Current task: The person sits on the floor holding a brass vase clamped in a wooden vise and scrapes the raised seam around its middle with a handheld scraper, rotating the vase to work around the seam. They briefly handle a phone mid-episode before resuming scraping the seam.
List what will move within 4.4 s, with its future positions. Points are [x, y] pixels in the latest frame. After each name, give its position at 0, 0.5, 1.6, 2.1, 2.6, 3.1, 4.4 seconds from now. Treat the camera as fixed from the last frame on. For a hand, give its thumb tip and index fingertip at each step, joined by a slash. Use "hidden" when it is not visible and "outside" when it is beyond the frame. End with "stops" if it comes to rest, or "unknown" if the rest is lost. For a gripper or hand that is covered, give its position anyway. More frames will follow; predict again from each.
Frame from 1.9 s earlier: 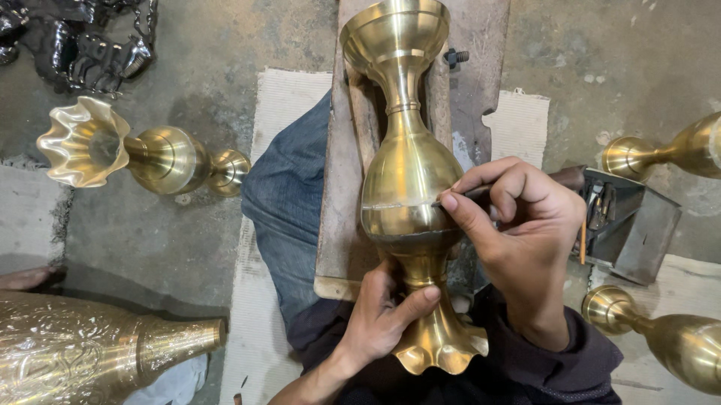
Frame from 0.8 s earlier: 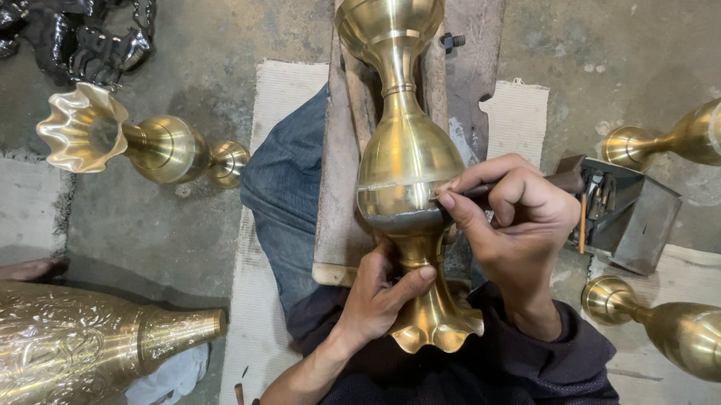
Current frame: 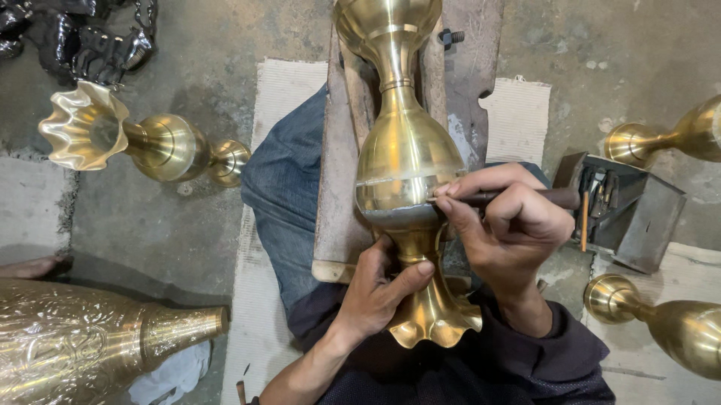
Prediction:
dark-handled metal scraper: [505, 198] [503, 206] [503, 217] [501, 220] [508, 184] [504, 172] [495, 157]
left hand: [428, 267]/[426, 238] [428, 266]/[427, 236] [427, 266]/[426, 238] [425, 269]/[423, 243] [426, 283]/[414, 235] [431, 280]/[417, 237] [429, 274]/[416, 237]
right hand: [444, 197]/[494, 234] [442, 202]/[490, 234] [438, 216]/[488, 242] [438, 217]/[481, 246] [468, 196]/[506, 220] [460, 180]/[503, 209] [437, 165]/[478, 187]

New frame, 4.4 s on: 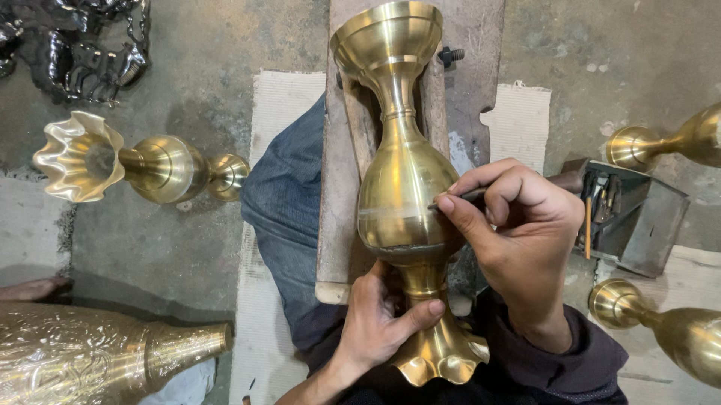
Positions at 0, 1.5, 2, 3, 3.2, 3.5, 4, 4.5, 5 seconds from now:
dark-handled metal scraper: [506, 192] [510, 209] [511, 214] [514, 229] [512, 230] [516, 241] [514, 248] [513, 255] [523, 244]
left hand: [440, 305]/[424, 261] [440, 302]/[424, 263] [440, 303]/[425, 263] [440, 301]/[424, 265] [439, 301]/[426, 265] [439, 300]/[426, 264] [439, 298]/[425, 264] [438, 298]/[424, 265] [419, 299]/[434, 264]
right hand: [445, 198]/[489, 224] [449, 212]/[498, 240] [452, 216]/[501, 248] [452, 230]/[505, 266] [451, 231]/[503, 264] [449, 241]/[499, 274] [447, 251]/[498, 279] [447, 253]/[495, 280] [467, 250]/[512, 276]

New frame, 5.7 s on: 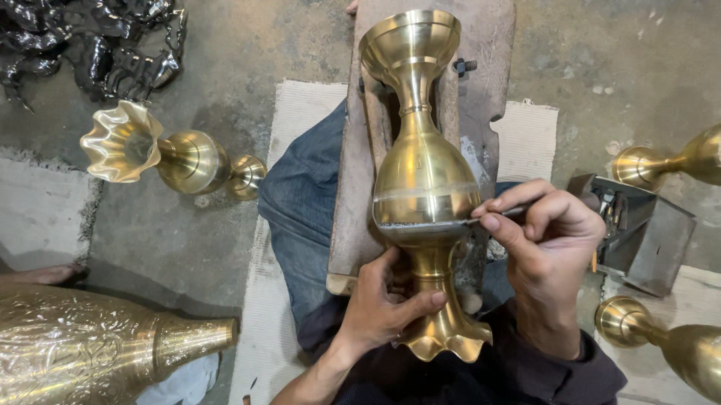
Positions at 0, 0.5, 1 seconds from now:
dark-handled metal scraper: [530, 210] [520, 175] [532, 164]
right hand: [488, 216]/[526, 240] [470, 183]/[506, 194] [477, 175]/[512, 187]

